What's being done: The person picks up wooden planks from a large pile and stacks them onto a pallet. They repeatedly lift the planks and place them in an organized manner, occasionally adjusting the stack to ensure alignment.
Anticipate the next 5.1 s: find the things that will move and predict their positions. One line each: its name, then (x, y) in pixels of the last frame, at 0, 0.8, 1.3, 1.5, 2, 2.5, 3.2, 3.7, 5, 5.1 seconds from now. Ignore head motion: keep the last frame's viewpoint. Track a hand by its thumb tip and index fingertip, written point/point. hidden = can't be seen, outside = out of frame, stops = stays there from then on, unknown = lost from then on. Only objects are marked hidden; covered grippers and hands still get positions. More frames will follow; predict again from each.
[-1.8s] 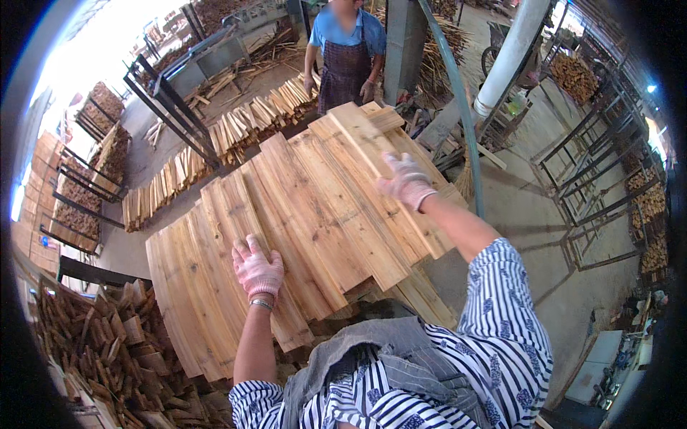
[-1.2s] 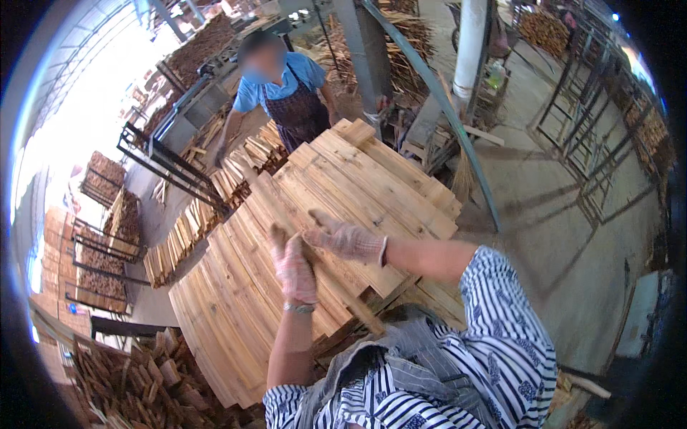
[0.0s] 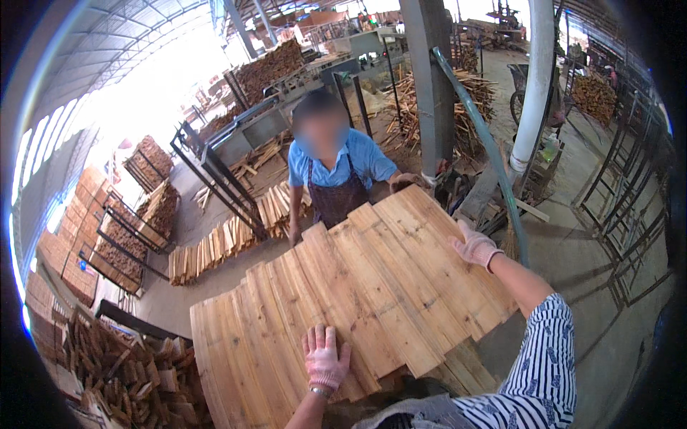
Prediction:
right hand: (451, 239)/(463, 223) (458, 241)/(473, 241) (461, 244)/(473, 228) (463, 242)/(474, 227) (462, 243)/(471, 226) (412, 287)/(397, 273) outside outside outside outside

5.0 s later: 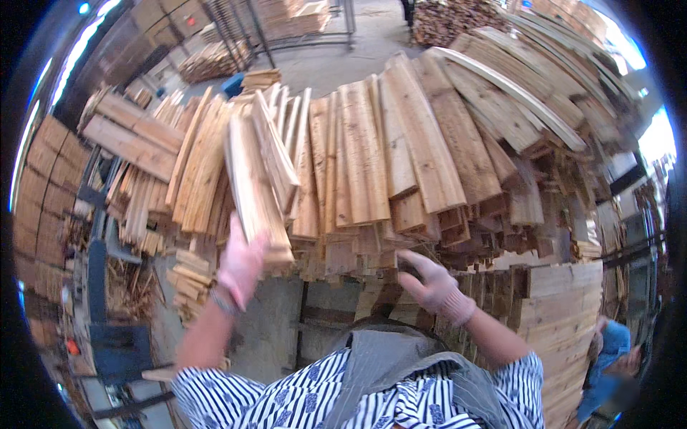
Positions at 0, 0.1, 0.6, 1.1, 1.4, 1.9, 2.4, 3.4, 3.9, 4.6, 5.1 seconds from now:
light wooden plank: (258, 188) (270, 214) (351, 295) (550, 290) (633, 345) outside outside outside outside outside outside
knotty wooden plank: (253, 193) (268, 196) (377, 215) (515, 242) (627, 294) (595, 362) (530, 317) (467, 323) (477, 319) (487, 319) (480, 321)
left hand: (268, 231)/(245, 209) (307, 272)/(277, 246) (383, 276)/(360, 247) (525, 305)/(522, 269) (581, 369)/(588, 340) (589, 400)/(592, 383) (581, 324)/(573, 307) (510, 316)/(499, 300) (509, 302)/(493, 302) (514, 297)/(492, 300) (499, 329)/(506, 311)
right hand: (402, 278)/(402, 253) (378, 251)/(381, 226) (312, 296)/(304, 271) (485, 349)/(551, 311) (552, 404)/(594, 404) outside outside outside outside outside outside

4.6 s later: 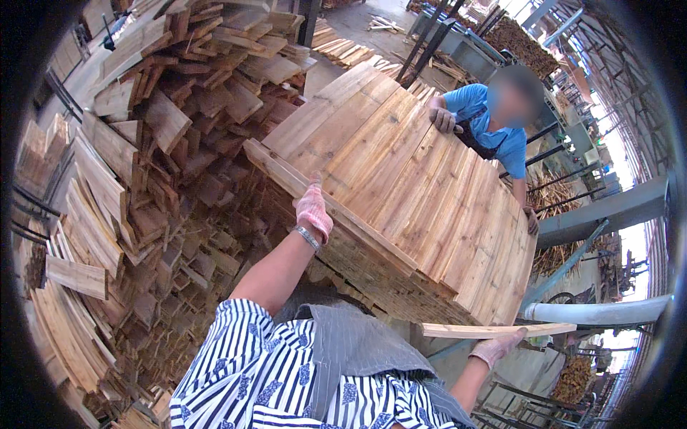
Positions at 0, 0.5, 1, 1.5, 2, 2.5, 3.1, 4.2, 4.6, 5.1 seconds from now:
light wooden plank: (499, 331) (496, 334) (514, 307) (495, 283) (486, 281) (489, 271) (479, 286) hidden hidden (484, 288)
knotty wooden plank: (327, 209) (331, 217) (336, 217) (438, 111) (370, 188) (366, 181) (362, 187) stops
tan wooden plank: hidden hidden hidden hidden hidden hidden hidden (340, 159) (199, 205) (248, 189)
light knotty wooden plank: hidden hidden hidden hidden hidden hidden hidden (60, 299) (67, 273) (104, 213)
left hand: (313, 171)/(309, 192) (339, 207)/(330, 188) (324, 188)/(319, 185) (406, 182)/(398, 113) (362, 205)/(393, 182) (361, 201)/(386, 179) (339, 201)/(369, 174) (154, 216)/(111, 203) (80, 248)/(68, 262) (81, 227)/(61, 223)
right hand: (527, 330)/(517, 323) (518, 338)/(513, 331) (517, 298)/(527, 298) (478, 289)/(494, 272) (477, 294)/(494, 273) (481, 297)/(498, 276) (469, 303)/(473, 274) (374, 262)/(369, 205) (274, 309)/(264, 234) (274, 267)/(288, 202)

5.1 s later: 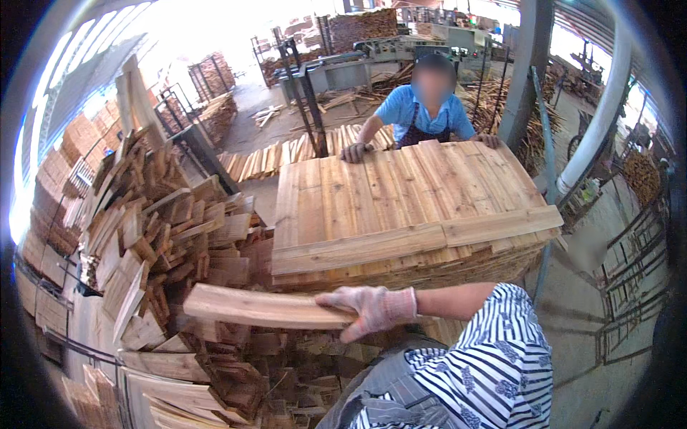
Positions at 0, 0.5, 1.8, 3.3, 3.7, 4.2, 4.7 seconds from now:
tan wooden plank: (290, 310) (389, 206) (469, 208) (417, 165) hidden hidden hidden
light knotty wooden plank: (202, 393) (265, 208) (342, 176) (326, 181) stops
left hand: (187, 416)/(166, 424) (293, 303)/(244, 263) (339, 186)/(343, 168) (341, 271)/(327, 260) outside outside outside
right hand: (346, 342)/(321, 298) (432, 221)/(415, 187) (497, 220)/(482, 195) (399, 190)/(379, 173) (314, 338)/(292, 332) outside outside

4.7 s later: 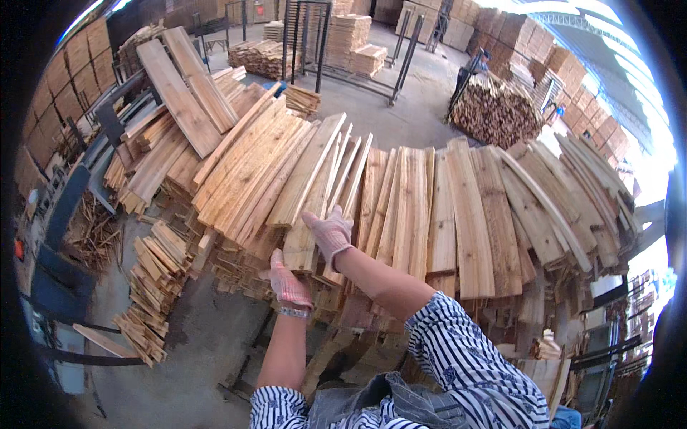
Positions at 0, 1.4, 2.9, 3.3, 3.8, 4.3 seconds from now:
thin wooden plank: (309, 209) (360, 307) (546, 399) (525, 387) (523, 385) (518, 383)
left hand: (275, 249)/(288, 243) (339, 282)/(343, 285) (553, 410)/(541, 392) (516, 399)/(538, 374) (521, 397)/(537, 374) (529, 381)/(532, 371)
right hand: (305, 216)/(341, 209) (395, 302)/(373, 307) unknown

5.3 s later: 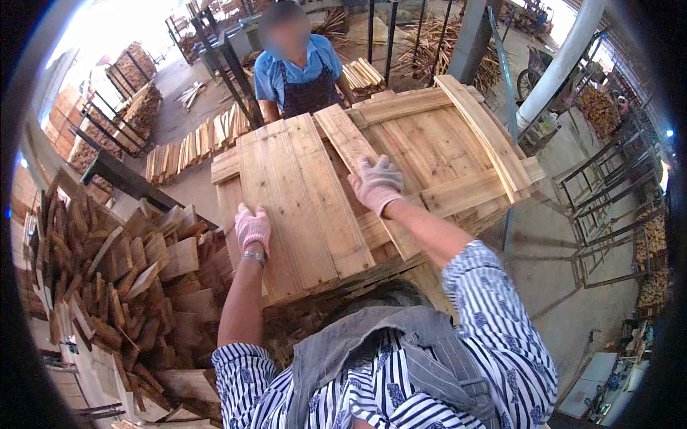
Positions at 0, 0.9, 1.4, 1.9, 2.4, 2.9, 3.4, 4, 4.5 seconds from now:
thin wooden plank: (265, 217) (241, 230) (242, 222) (239, 228) (249, 222) (245, 219) (254, 227) (261, 284) hidden
dark-edged wooden plank: (367, 180) (337, 200) (336, 194) (336, 194) (336, 194) (336, 194) (336, 194) hidden hidden
pair of pale wooden planks: (488, 135) (488, 135) (488, 135) (477, 127) (400, 158) (392, 163) (407, 171) hidden hidden
left hand: (260, 207)/(239, 206) (239, 222)/(217, 221) (231, 216)/(210, 218) (228, 225)/(212, 227) (244, 208)/(218, 217) (250, 205)/(223, 214) (270, 193)/(248, 197) (354, 402)/(351, 404) outside
right hand: (355, 180)/(366, 166) (311, 205)/(323, 183) (355, 136)/(360, 118) (472, 143)/(483, 118) (386, 156)/(396, 130) (378, 174)/(385, 152) (397, 164)/(401, 145) (352, 299)/(328, 301) (368, 425)/(353, 428)

